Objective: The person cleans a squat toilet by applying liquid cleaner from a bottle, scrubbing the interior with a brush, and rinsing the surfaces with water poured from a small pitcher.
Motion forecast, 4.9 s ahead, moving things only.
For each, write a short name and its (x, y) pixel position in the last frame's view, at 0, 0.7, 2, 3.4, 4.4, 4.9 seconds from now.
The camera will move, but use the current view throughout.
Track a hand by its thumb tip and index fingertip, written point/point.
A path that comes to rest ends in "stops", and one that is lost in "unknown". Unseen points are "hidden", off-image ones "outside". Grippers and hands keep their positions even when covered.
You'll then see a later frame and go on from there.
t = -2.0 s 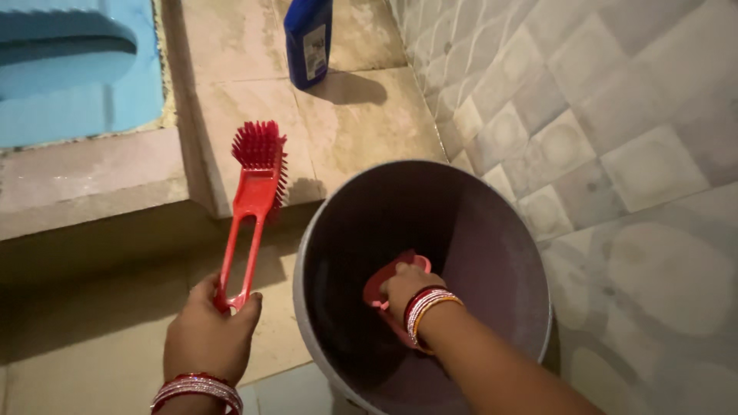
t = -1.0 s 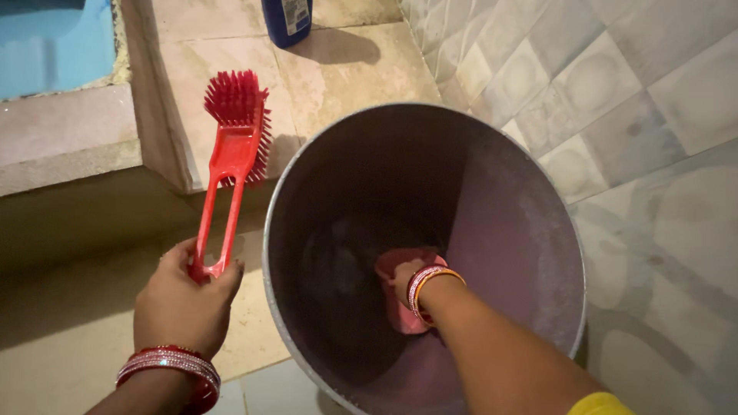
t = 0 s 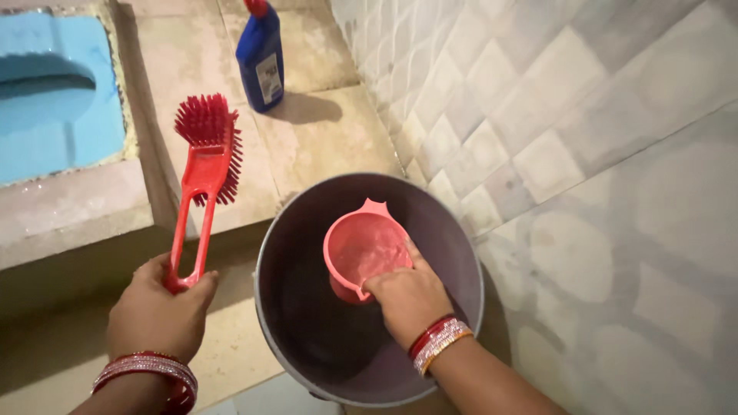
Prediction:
red toilet brush: (202, 184) (97, 112) (67, 105) (67, 62) outside outside
small pink plastic pitcher: (367, 251) (229, 111) outside outside outside outside
left hand: (212, 273)/(170, 261) (107, 210)/(65, 193) (61, 154)/(33, 138) (43, 109)/(38, 84) outside outside
right hand: (384, 285)/(371, 292) (265, 165)/(238, 166) (53, 9)/(28, 2) outside outside outside

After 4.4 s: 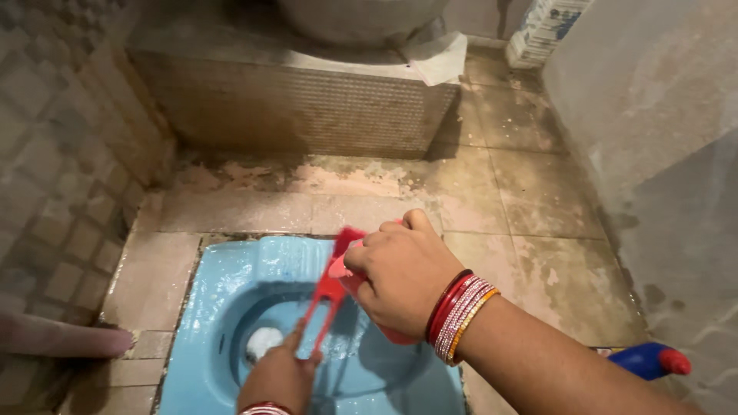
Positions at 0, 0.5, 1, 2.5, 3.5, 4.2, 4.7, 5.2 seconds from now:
red toilet brush: (330, 288) (251, 286) (256, 297) (380, 359) (314, 352) (306, 359) (310, 339) (357, 332)
small pink plastic pitcher: (375, 286) (331, 293) (348, 300) (493, 303) (489, 373) (516, 386) (500, 378) outside
left hand: (320, 358)/(307, 318) (251, 364)/(228, 329) (258, 374)/(230, 344) outside/(343, 380) (321, 395)/(294, 379) (322, 400)/(300, 401) outside/(315, 410) outside
right hand: (365, 285)/(358, 278) (311, 287)/(318, 283) (328, 290)/(340, 288) (450, 348)/(459, 347) (464, 372)/(466, 372) (484, 379)/(484, 373) (507, 398)/(484, 375) outside

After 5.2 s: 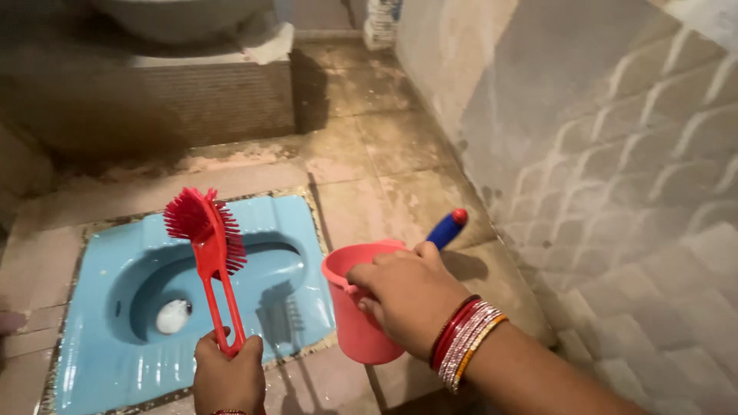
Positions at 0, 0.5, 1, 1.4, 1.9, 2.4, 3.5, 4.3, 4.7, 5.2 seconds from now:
red toilet brush: (212, 263) (298, 301) (369, 353) (379, 388) (384, 386) (382, 381) (384, 355) (295, 327) (259, 363) (136, 376)
small pink plastic pitcher: (363, 303) (535, 413) outside outside outside outside outside (372, 352) (286, 355) (195, 339)
left hand: (256, 342)/(221, 337) (334, 394)/(296, 379) outside outside outside outside outside (307, 390)/(276, 378) outside/(241, 391) outside
right hand: (362, 300)/(350, 291) (513, 371)/(495, 321) outside outside outside outside outside (390, 411)/(392, 414) (301, 405)/(299, 404) (200, 396)/(206, 394)

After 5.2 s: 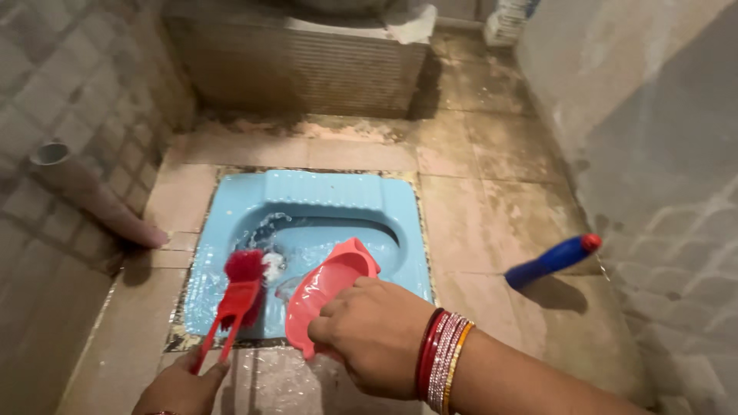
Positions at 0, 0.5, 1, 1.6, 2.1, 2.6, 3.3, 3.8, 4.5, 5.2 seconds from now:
red toilet brush: (234, 308) (196, 301) (237, 217) (343, 272) (328, 264) (355, 268) (283, 268) (331, 261) (480, 318) (505, 390)
small pink plastic pitcher: (331, 297) (251, 241) (270, 171) (356, 216) (391, 238) (403, 246) (434, 257) (477, 292) outside outside
left hand: (222, 363)/(200, 346) (201, 363)/(165, 354) (236, 259)/(210, 244) (319, 307)/(313, 281) (319, 294)/(311, 282) (342, 293)/(340, 277) (283, 297)/(263, 306) (336, 314)/(325, 318) outside/(443, 379) outside
right hand: (331, 352)/(333, 352) (260, 284)/(255, 281) (271, 206)/(275, 202) (346, 233)/(361, 230) (385, 252)/(393, 252) (376, 255)/(380, 257) (390, 258)/(402, 261) (438, 277)/(450, 281) outside outside

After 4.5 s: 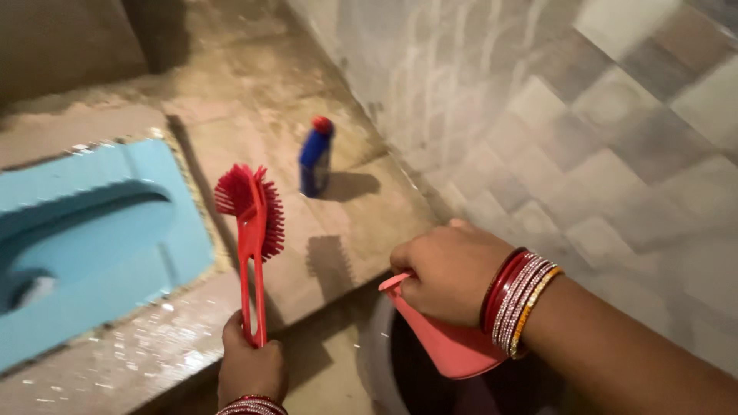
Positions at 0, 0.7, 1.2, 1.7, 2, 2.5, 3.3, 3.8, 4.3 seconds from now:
red toilet brush: (250, 244) (348, 308) (355, 309) (354, 311) (350, 311) (334, 281) (177, 256) (158, 293) outside
small pink plastic pitcher: (444, 329) (446, 372) (418, 371) (418, 370) (429, 339) (470, 315) (246, 250) (153, 275) (24, 274)
left hand: (272, 344)/(238, 316) (335, 378)/(301, 353) (345, 364)/(303, 357) (348, 365)/(303, 357) (343, 367)/(300, 359) (332, 354)/(293, 336) (203, 327)/(166, 318) (151, 372)/(133, 345) (30, 402)/outside
right hand: (404, 284)/(402, 279) (448, 357)/(439, 343) (443, 367)/(428, 340) (431, 349)/(429, 348) (432, 363)/(431, 360) (474, 351)/(475, 352) (275, 260)/(258, 260) (157, 303)/(164, 301) outside/(25, 306)

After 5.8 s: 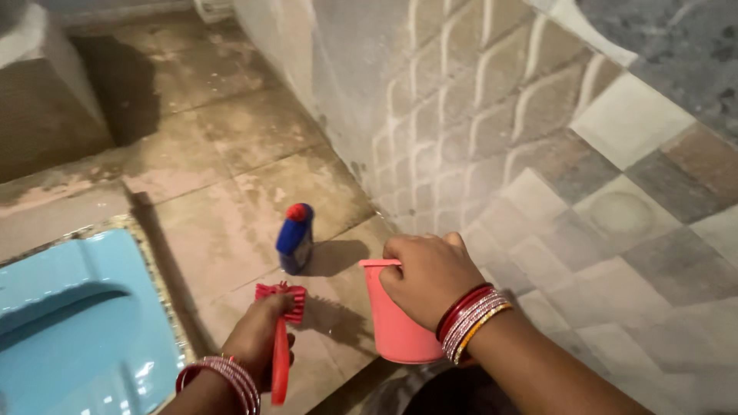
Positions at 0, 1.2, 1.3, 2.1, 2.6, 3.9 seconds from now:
red toilet brush: (280, 329) (439, 231) (438, 231) (415, 267) stops
small pink plastic pitcher: (401, 314) (513, 309) (512, 305) (465, 375) (406, 392) (368, 402)
left hand: (287, 296)/(294, 308) (421, 238)/(395, 244) (420, 242)/(392, 247) (368, 304)/(366, 304) (340, 341)/(341, 335) (259, 339)/(276, 337)
right hand: (390, 268)/(392, 271) (492, 286)/(485, 283) (492, 285)/(490, 284) (415, 364)/(429, 360) (356, 388)/(367, 388) (265, 338)/(267, 333)

